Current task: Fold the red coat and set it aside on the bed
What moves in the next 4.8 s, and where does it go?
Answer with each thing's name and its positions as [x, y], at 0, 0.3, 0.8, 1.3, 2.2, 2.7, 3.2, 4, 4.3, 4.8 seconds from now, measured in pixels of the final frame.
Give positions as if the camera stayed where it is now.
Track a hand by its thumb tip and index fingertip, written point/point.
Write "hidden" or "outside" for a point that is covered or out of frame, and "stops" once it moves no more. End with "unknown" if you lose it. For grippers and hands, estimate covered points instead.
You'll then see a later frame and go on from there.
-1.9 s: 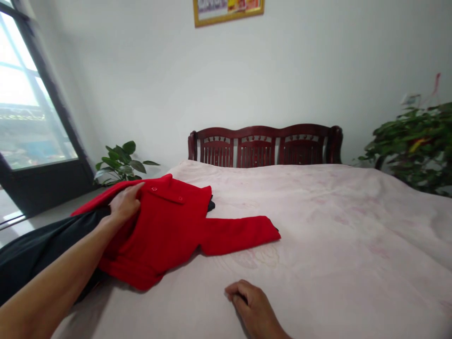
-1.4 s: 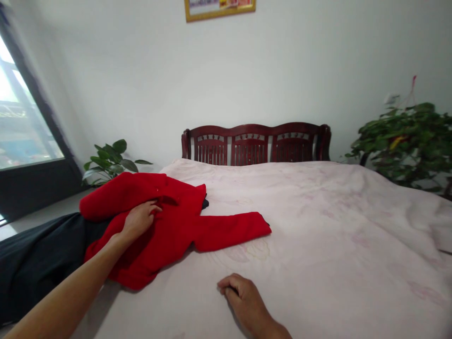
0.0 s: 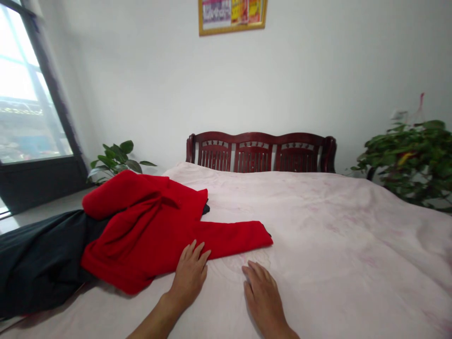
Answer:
red coat: [151, 229] [151, 229] [151, 229] [151, 229] [151, 229] [152, 227] [155, 221] [208, 169] [266, 190] [268, 248]
left hand: [202, 263]/[210, 251] [202, 263]/[211, 251] [202, 263]/[210, 250] [202, 263]/[210, 251] [198, 256]/[206, 246] [129, 220]/[119, 210] unknown
right hand: [250, 282]/[242, 268] [251, 282]/[242, 268] [250, 282]/[242, 268] [250, 282]/[242, 267] [245, 283]/[239, 271] [206, 257]/[198, 268] [207, 228]/[206, 230] [290, 152]/[289, 148] [418, 75]/[443, 68] [308, 177]/[304, 179]

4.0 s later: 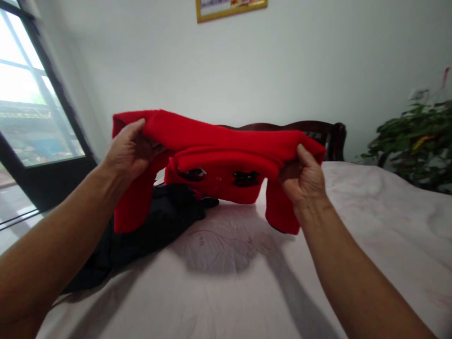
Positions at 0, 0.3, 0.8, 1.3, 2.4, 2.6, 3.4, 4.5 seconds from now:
red coat: [215, 165] [271, 182] [274, 236] [269, 250] hidden hidden [265, 245] [267, 249]
left hand: [150, 122]/[157, 119] [164, 96]/[178, 94] [234, 161]/[233, 161] [225, 231]/[223, 221] unknown
right hand: [294, 145]/[293, 140] [419, 65]/[438, 61] [313, 167]/[309, 170] [329, 252]/[331, 248] unknown

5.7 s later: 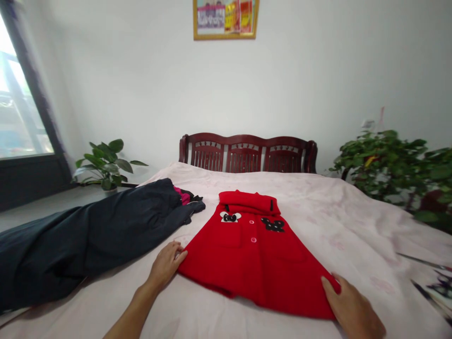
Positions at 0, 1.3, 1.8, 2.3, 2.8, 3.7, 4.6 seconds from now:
left hand: [185, 251]/[184, 253] [182, 238]/[178, 239] [184, 247]/[181, 239] [191, 255]/[181, 236] [233, 292]/[245, 276] [245, 305]/[253, 283] [196, 241]/[192, 231]
right hand: [326, 274]/[333, 274] [334, 270]/[340, 279] [335, 274]/[338, 285] [338, 279]/[340, 281] [274, 306]/[263, 282] [258, 291]/[252, 268] [326, 276]/[332, 272]

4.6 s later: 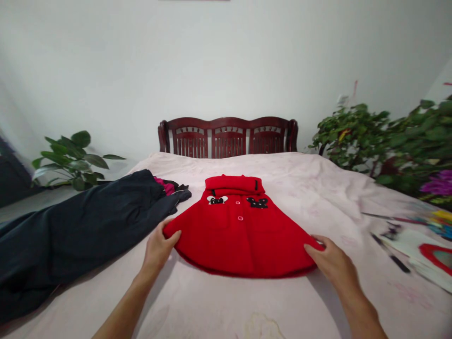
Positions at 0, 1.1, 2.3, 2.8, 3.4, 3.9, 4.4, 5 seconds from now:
red coat: [241, 231] [243, 197] hidden [241, 170] [241, 209] stops
left hand: [181, 229]/[176, 220] [207, 202]/[210, 196] unknown
right hand: [304, 241]/[309, 237] [280, 205]/[271, 197] unknown

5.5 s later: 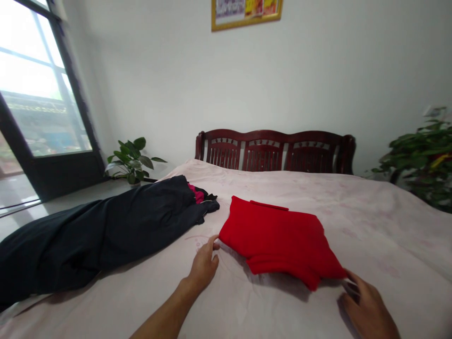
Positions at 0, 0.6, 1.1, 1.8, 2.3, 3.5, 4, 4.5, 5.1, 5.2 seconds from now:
red coat: [280, 241] [276, 240] [278, 237] [276, 235] [277, 235] [340, 216] [358, 225] [376, 234] stops
left hand: [213, 258]/[219, 236] [214, 257]/[218, 236] [259, 279]/[263, 254] [258, 256]/[262, 250] [262, 250]/[265, 247] [223, 253]/[226, 244] [225, 255]/[229, 245] [228, 255]/[231, 243] [232, 280]/[231, 259] [231, 282]/[231, 260]

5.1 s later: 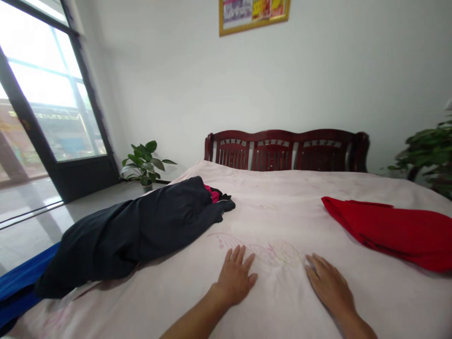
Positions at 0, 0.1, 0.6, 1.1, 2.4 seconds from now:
left hand: [258, 274]/[254, 254] [257, 275]/[253, 255] [227, 245]/[231, 237] [196, 213]/[204, 210] [206, 241]/[204, 231]
right hand: [309, 265]/[307, 257] [309, 266]/[307, 257] [309, 267]/[306, 258] [309, 270]/[305, 258] [290, 266]/[289, 272]

